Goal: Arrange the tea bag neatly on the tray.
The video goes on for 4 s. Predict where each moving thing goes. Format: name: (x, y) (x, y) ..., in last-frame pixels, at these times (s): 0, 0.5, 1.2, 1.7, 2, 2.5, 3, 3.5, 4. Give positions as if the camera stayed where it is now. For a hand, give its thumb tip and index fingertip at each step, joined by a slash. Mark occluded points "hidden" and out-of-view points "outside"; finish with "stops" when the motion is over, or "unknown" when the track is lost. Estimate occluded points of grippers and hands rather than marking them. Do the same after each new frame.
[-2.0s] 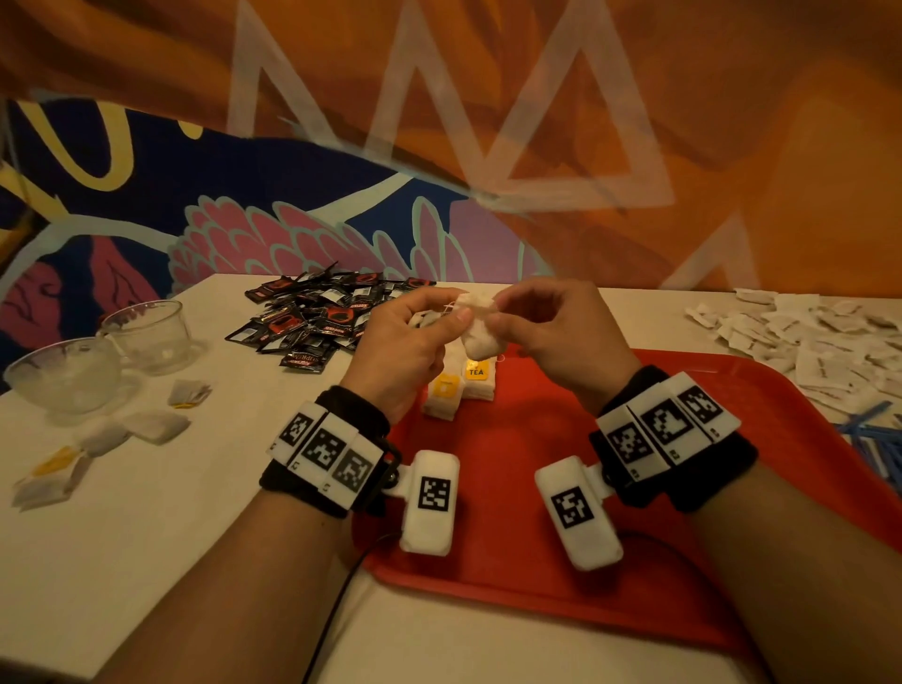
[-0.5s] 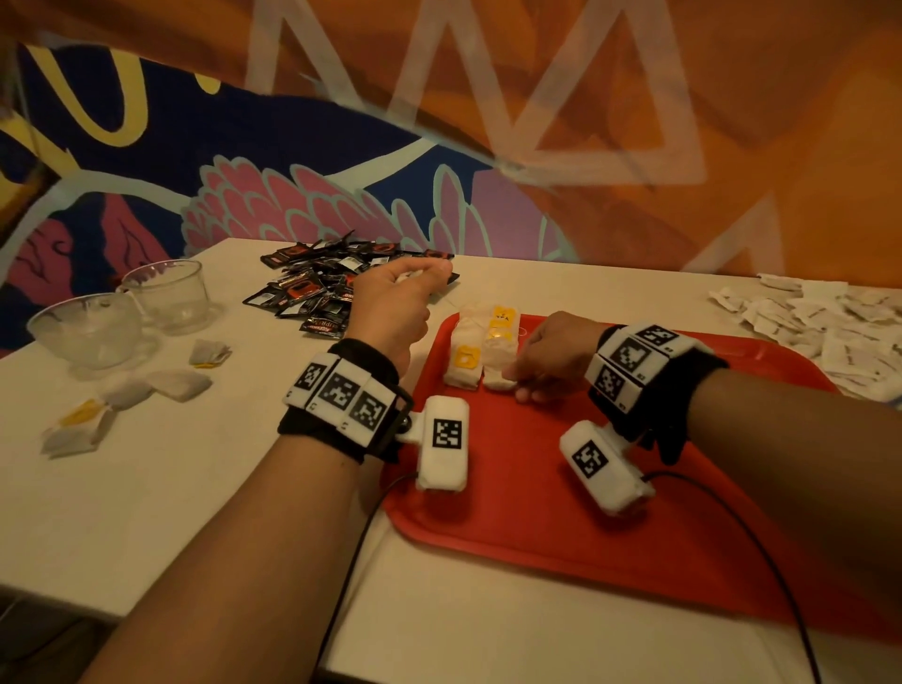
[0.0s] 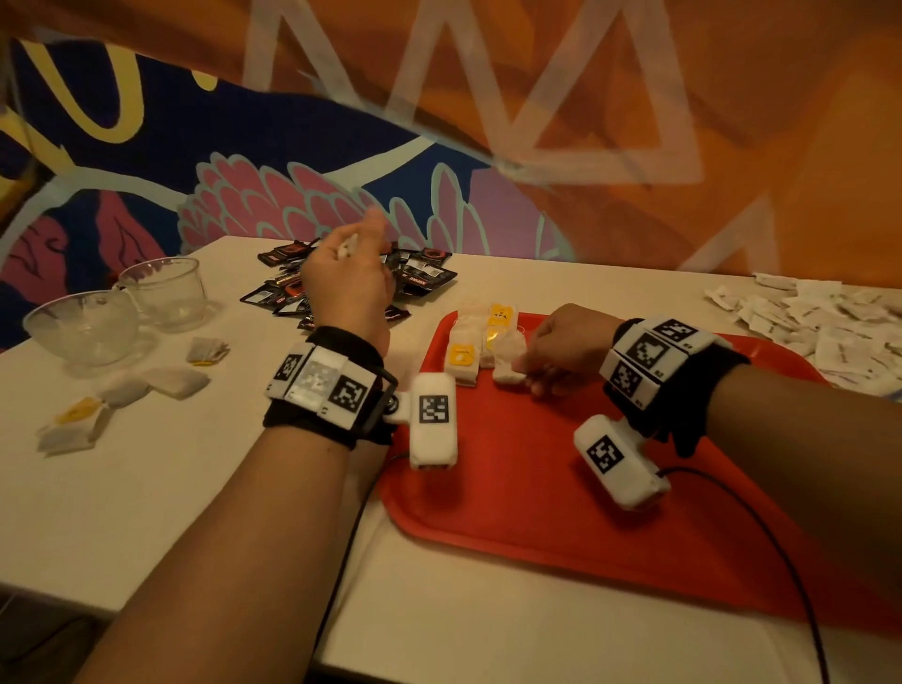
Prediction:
white tea bag: (509, 358) (494, 321) (493, 367) stops
white tea bag: hidden hidden hidden (428, 300) (456, 320) (496, 275) (494, 277) (471, 316) (460, 379)
left hand: (372, 212)/(379, 224) (478, 288)/(479, 291) (442, 270)/(444, 276) (416, 233)/(455, 286) (439, 230)/(482, 292) (470, 244)/(492, 287) (476, 254)/(482, 259) (456, 250)/(463, 263) (417, 258)/(423, 264)
right hand: (517, 366)/(524, 372) (496, 329)/(507, 331) (501, 370)/(509, 382) (481, 332)/(500, 328) (462, 314)/(466, 293) (521, 267)/(523, 272) (501, 296)/(499, 261) (466, 337)/(478, 347) (464, 390)/(481, 375)

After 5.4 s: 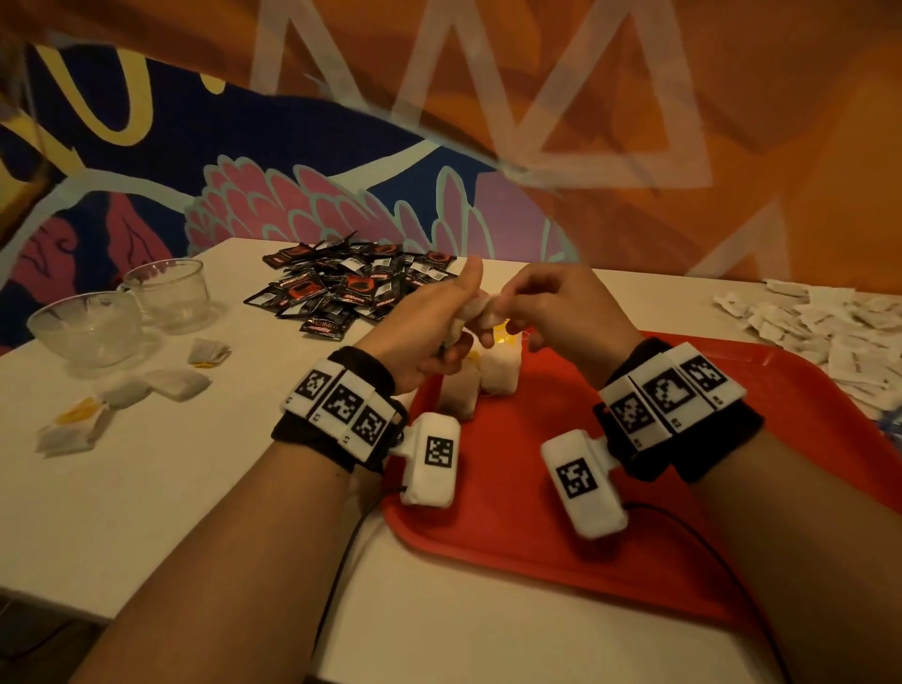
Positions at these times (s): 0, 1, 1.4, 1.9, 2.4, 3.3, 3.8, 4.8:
white tea bag: (475, 310) (484, 321) (497, 316) (498, 359) (494, 394) stops
white tea bag: hidden hidden hidden hidden hidden (423, 308) (472, 313) (488, 296)
left hand: (479, 254)/(499, 308) (479, 302)/(492, 294) (492, 287)/(491, 293) (441, 261)/(444, 270) (438, 267)/(438, 276) (386, 222)/(456, 271) (468, 236)/(507, 283) (484, 270)/(487, 272)
right hand: (495, 302)/(496, 309) (506, 303)/(498, 294) (493, 285)/(501, 277) (493, 366)/(509, 374) (496, 400)/(506, 409) (474, 344)/(476, 337) (478, 300)/(481, 301) (484, 312)/(492, 312)

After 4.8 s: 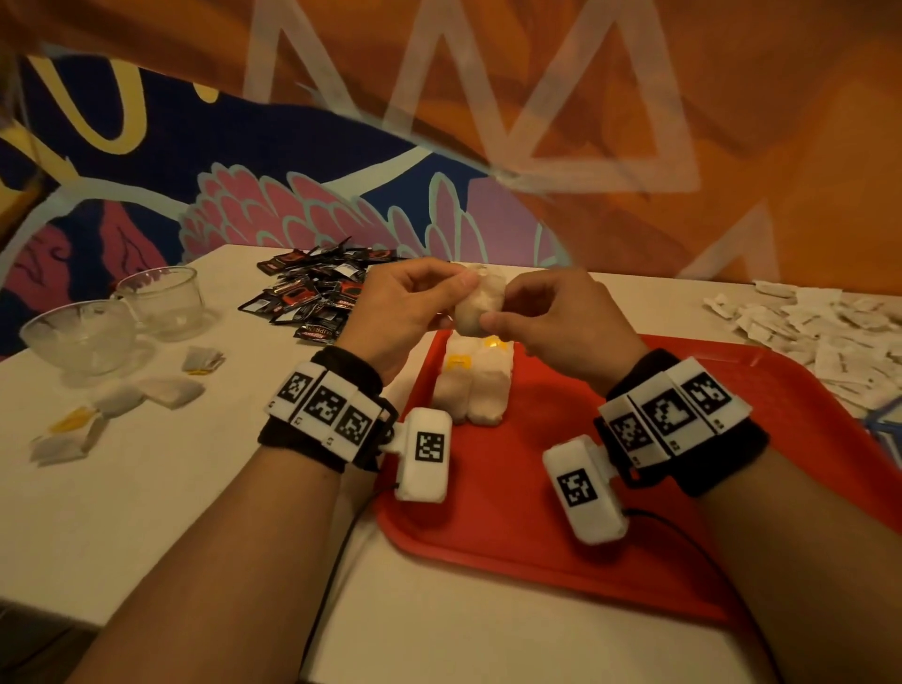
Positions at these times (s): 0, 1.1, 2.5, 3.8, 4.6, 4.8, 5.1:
white tea bag: (479, 302) (454, 427) (450, 414) stops
tea bag with yellow tag: (203, 361) (203, 361) (203, 361) (509, 311) (511, 296) (517, 291) (536, 261)
left hand: (474, 276)/(477, 278) (386, 250)/(410, 270) (201, 387)/(141, 348) (510, 316)/(521, 292) (500, 333)/(532, 312) (498, 336)/(532, 313) (471, 332)/(500, 298)
right hand: (475, 318)/(482, 317) (440, 432)/(461, 398) (411, 404)/(417, 396) (508, 287)/(514, 259) (501, 311)/(512, 277) (512, 296)/(524, 292) (551, 258)/(541, 263)

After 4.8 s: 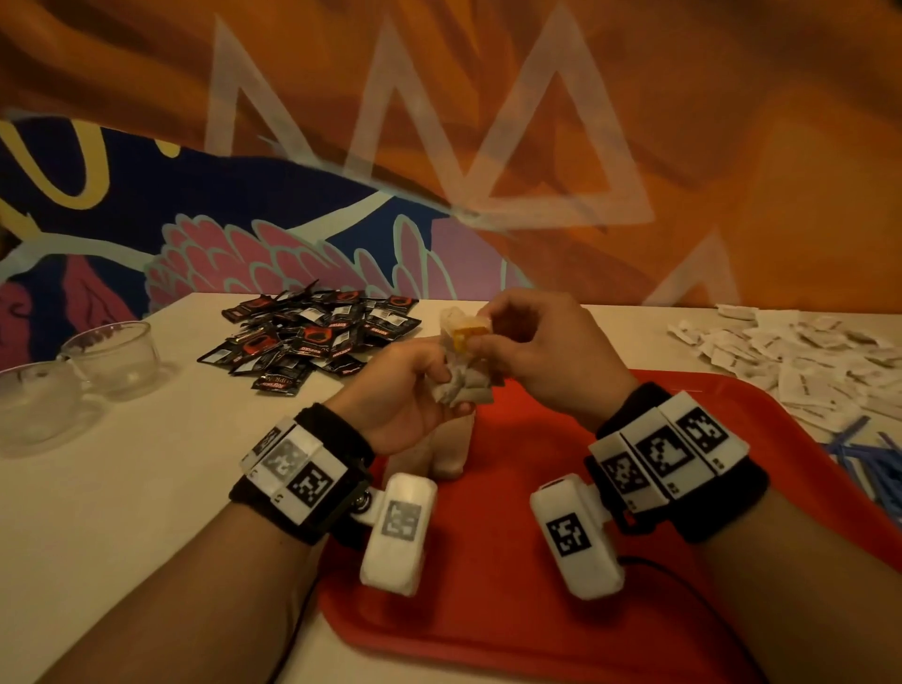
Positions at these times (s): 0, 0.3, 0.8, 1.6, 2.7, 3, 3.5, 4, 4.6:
tea bag with yellow tag: (465, 336) (482, 305) (481, 345) (488, 325) (440, 465) (439, 475) stops
tea bag with yellow tag and string: hidden hidden hidden hidden (368, 351) (369, 353) (373, 364) (389, 350) (439, 305)
left hand: (449, 383)/(483, 356) (422, 379)/(451, 342) (447, 304)/(455, 337) (458, 326)/(465, 334) (381, 308)/(395, 312) (389, 310)/(403, 316) (404, 302)/(409, 321) (398, 290)/(425, 332) (409, 315)/(414, 298)
right hand: (460, 340)/(471, 336) (496, 301)/(486, 307) (503, 331)/(492, 333) (498, 312)/(501, 302) (448, 480)/(457, 468) (438, 472)/(463, 457) (403, 363)/(411, 374) (464, 180)/(467, 185) (466, 137)/(467, 136)

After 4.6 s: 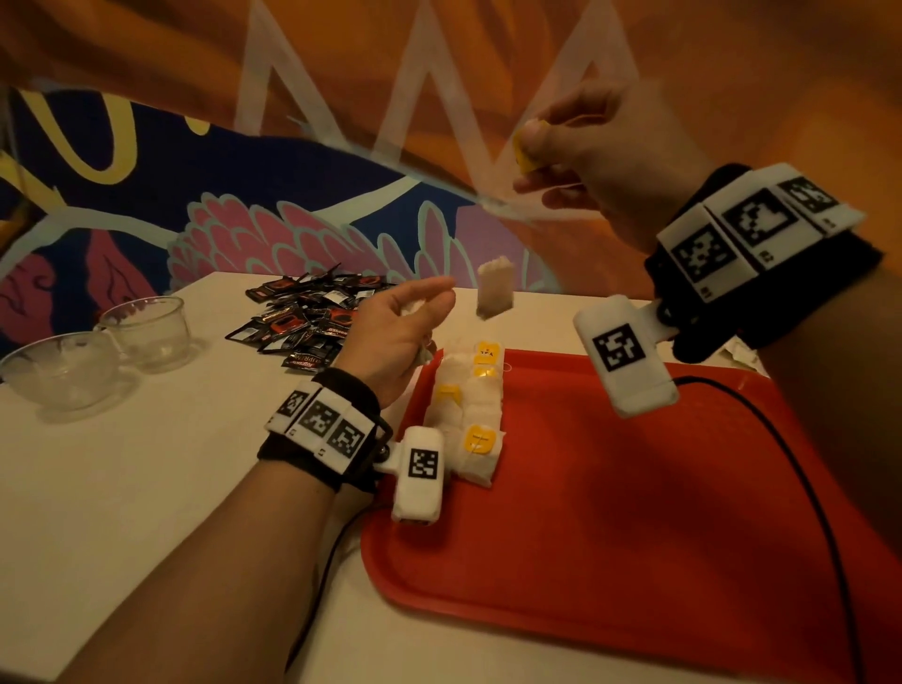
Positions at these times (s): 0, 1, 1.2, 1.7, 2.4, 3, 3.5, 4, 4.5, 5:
tea bag with yellow tag and string: (495, 286) (428, 265) (437, 279) (473, 293) (474, 301) (478, 316) (436, 441) (438, 469) (445, 476) (445, 476)
tea bag with yellow tag: hidden hidden hidden hidden hidden hidden (307, 306) (323, 317) (367, 326) (440, 346)
left hand: (447, 298)/(450, 282) (415, 268)/(425, 260) (427, 277)/(434, 268) (470, 300)/(472, 281) (480, 300)/(475, 288) (468, 300)/(463, 303) (314, 258)/(319, 273) (332, 270)/(335, 283) (357, 261)/(390, 295) (451, 277)/(469, 309)
right hand: (523, 122)/(523, 122) (478, 365)/(472, 366) (457, 358)/(453, 356) (480, 292)/(490, 284) (467, 296)/(482, 283) (468, 326)/(482, 328) (428, 449)/(444, 446) (427, 484)/(444, 466) (429, 377)/(454, 375) (436, 336)/(442, 341)

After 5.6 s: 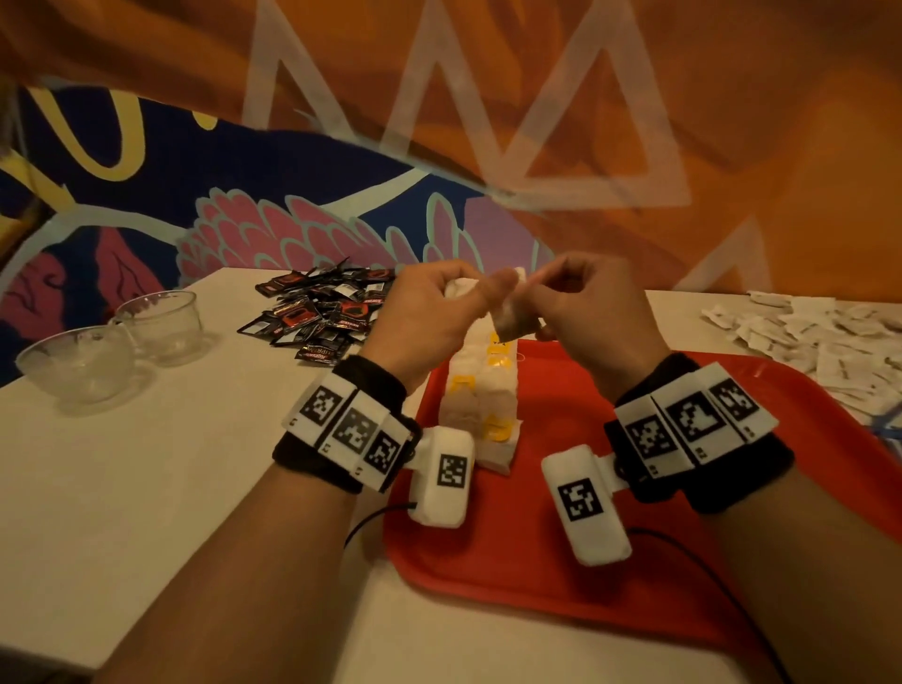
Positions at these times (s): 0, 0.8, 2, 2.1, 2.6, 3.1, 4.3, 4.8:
tea bag with yellow tag: (513, 306) (485, 311) (494, 469) (496, 469) (496, 469) (496, 469) (496, 469) hidden
white tea bag: hidden hidden hidden hidden (451, 336) (493, 314) (490, 340) (446, 475)
left hand: (509, 267)/(497, 303) (474, 270)/(479, 283) (417, 275)/(424, 287) (416, 275)/(424, 288) (432, 250)/(489, 310) (484, 274)/(503, 303) (477, 298)/(478, 296) (332, 264)/(361, 273)
right hand: (516, 285)/(520, 294) (488, 327)/(497, 330) (510, 460)/(515, 455) (517, 459)/(520, 449) (484, 315)/(490, 312) (508, 309)/(512, 284) (483, 358)/(494, 359) (456, 487)/(467, 474)

